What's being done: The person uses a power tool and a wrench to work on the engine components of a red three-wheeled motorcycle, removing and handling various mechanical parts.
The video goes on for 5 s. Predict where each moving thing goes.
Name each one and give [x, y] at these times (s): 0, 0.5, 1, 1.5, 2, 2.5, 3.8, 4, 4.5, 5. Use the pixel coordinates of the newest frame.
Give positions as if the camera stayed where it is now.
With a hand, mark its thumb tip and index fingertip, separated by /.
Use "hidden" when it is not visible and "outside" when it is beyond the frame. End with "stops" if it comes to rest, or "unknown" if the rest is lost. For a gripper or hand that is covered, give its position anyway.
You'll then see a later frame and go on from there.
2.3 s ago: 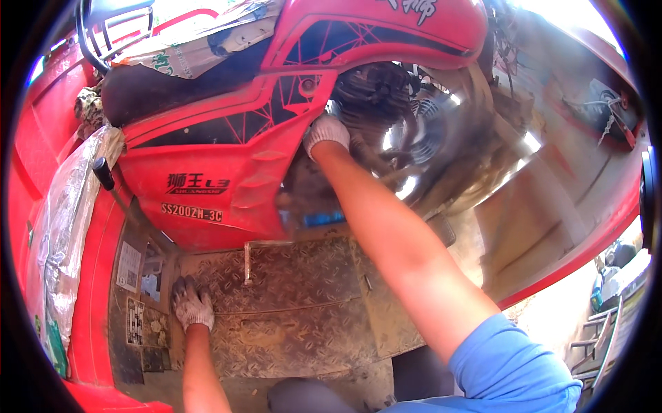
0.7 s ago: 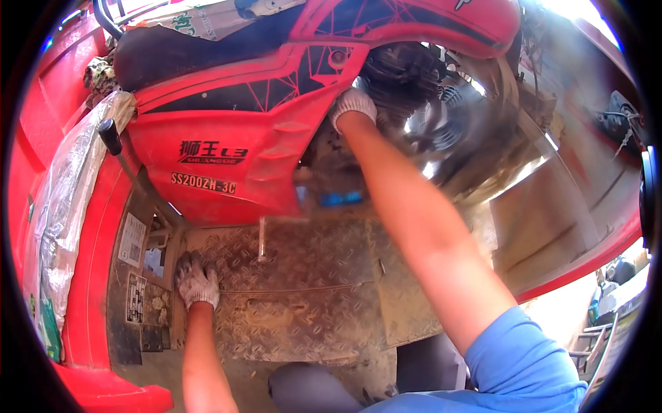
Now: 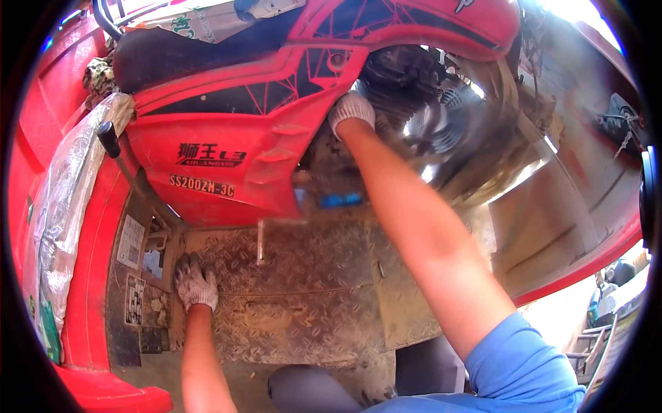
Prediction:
right hand: [336, 104]/[340, 106] [335, 104]/[340, 105] [336, 103]/[339, 99] [337, 106]/[339, 105] [336, 104]/[339, 103] [336, 102]/[338, 101] [340, 115]/[341, 110] [338, 112]/[339, 108] [337, 110]/[337, 110] [342, 121]/[344, 118]

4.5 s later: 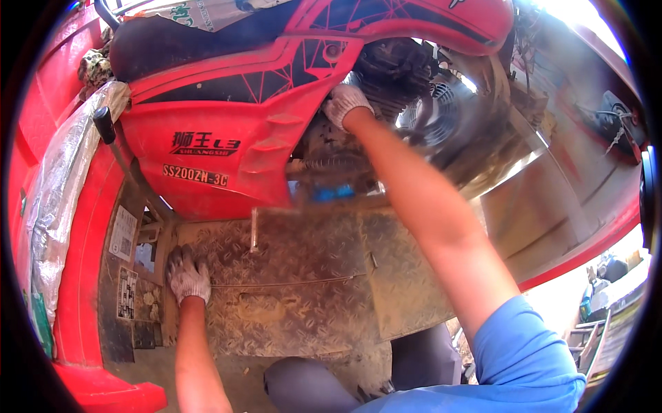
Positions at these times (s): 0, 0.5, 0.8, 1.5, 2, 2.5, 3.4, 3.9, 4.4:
left hand: [197, 259]/[183, 247] [198, 259]/[182, 247] [197, 260]/[182, 248] [197, 262]/[183, 250] [221, 266]/[208, 245] [385, 176]/[389, 150] [321, 107]/[317, 98] [322, 115]/[316, 106] [324, 108]/[316, 110]
right hand: [330, 103]/[330, 103] [335, 113]/[337, 111] [332, 109]/[329, 109] [375, 103]/[366, 93] [464, 156]/[423, 157] [489, 59]/[482, 55] [498, 61]/[498, 60] [497, 62]/[498, 61] [493, 57]/[495, 59]

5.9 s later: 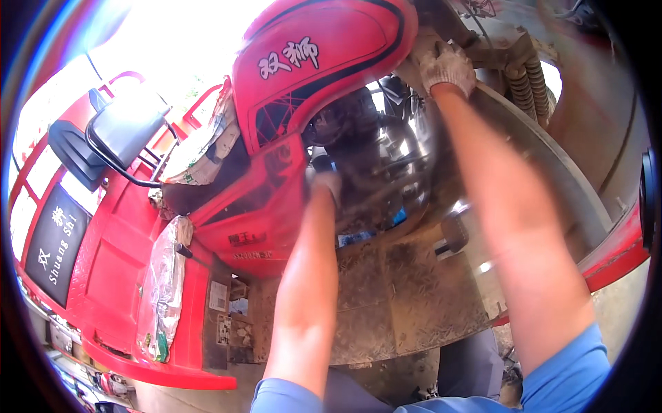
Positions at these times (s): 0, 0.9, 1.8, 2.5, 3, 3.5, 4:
small metal wrench: hidden hidden hidden [344, 282] [368, 285] [360, 280] [349, 279]
left hand: [332, 182]/[327, 179] [325, 173]/[320, 171] [339, 181]/[334, 174] [345, 289]/[345, 283] [365, 293]/[368, 283] [360, 282]/[360, 275] [350, 279]/[350, 274]
right hand: [431, 50]/[442, 40] [435, 48]/[444, 38] [434, 46]/[446, 36] [362, 148]/[364, 139] [337, 150]/[335, 144] [316, 169]/[309, 163] [332, 164]/[330, 160]

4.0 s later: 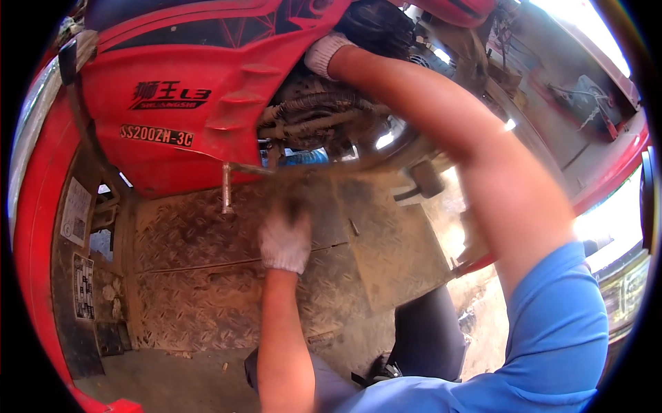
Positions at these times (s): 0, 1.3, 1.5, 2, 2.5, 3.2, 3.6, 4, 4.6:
small metal wrench: [295, 210] [309, 213] [310, 213] [308, 213] [312, 211] [302, 215] [300, 212] [303, 212] [306, 214]
left hand: [301, 208]/[293, 203] [314, 216]/[306, 213] [314, 216]/[306, 213] [314, 215]/[305, 213] [313, 217]/[305, 213] [307, 217]/[299, 210] [306, 216]/[297, 209] [310, 216]/[301, 211] [313, 216]/[305, 212]
right hand: [320, 61]/[314, 58] [323, 57]/[321, 54] [320, 53]/[316, 52] [319, 54]/[313, 50] [318, 52]/[314, 48] [323, 56]/[322, 54] [316, 48]/[309, 38] [314, 46]/[307, 34] [320, 49]/[315, 39]

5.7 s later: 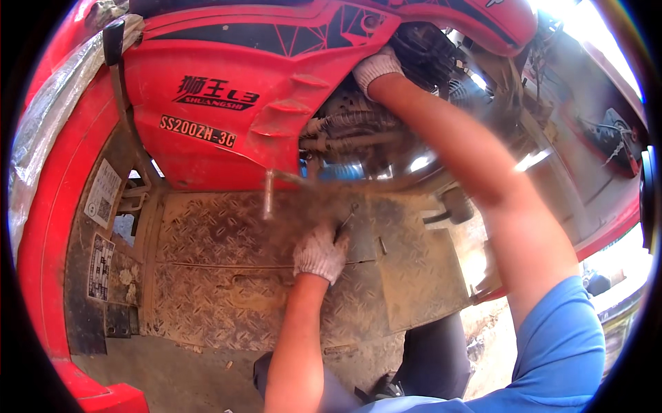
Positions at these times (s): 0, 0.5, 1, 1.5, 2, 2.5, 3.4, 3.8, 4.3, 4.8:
small metal wrench: [344, 222] [351, 238] [346, 239] [347, 239] [346, 239] [351, 243] stops
left hand: [345, 232]/[336, 226] [346, 247]/[339, 237] [345, 246]/[337, 234] [344, 243]/[334, 235] [341, 243]/[332, 236] [360, 196]/[353, 181] [324, 79]/[317, 77] [328, 77]/[320, 73] [329, 75]/[318, 73] [323, 74]/[315, 75]
right hand: [364, 68]/[359, 58] [369, 74]/[369, 74] [368, 73]/[362, 64] [368, 73]/[365, 66] [369, 76]/[365, 69] [486, 57]/[490, 50] [489, 75]/[491, 63] [484, 73]/[488, 63] [484, 74]/[487, 66] [481, 73]/[485, 60]

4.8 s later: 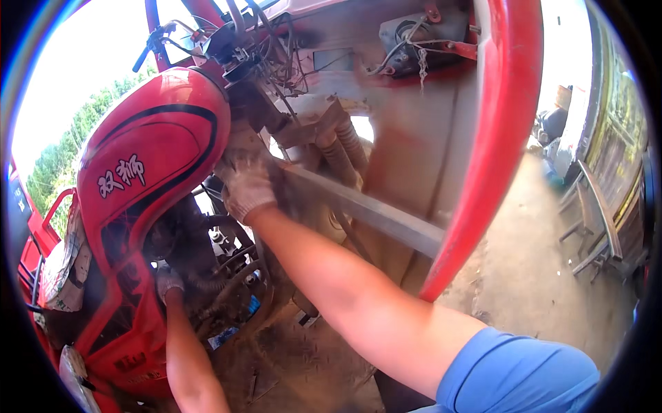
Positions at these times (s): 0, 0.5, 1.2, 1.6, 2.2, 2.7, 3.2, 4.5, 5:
left hand: [169, 268]/[168, 270] [169, 269]/[167, 269] [171, 272]/[166, 270] [173, 271]/[169, 268] [177, 274]/[173, 272] [178, 266]/[173, 267] [180, 269]/[175, 269] [188, 271]/[185, 271] [178, 267]/[173, 267]
right hand: [226, 188]/[223, 167] [226, 191]/[220, 163] [229, 191]/[219, 162] [229, 190]/[218, 164] [231, 185]/[228, 168] [232, 182]/[232, 171] [236, 178]/[235, 164] [235, 173]/[235, 159] [234, 179]/[230, 161]

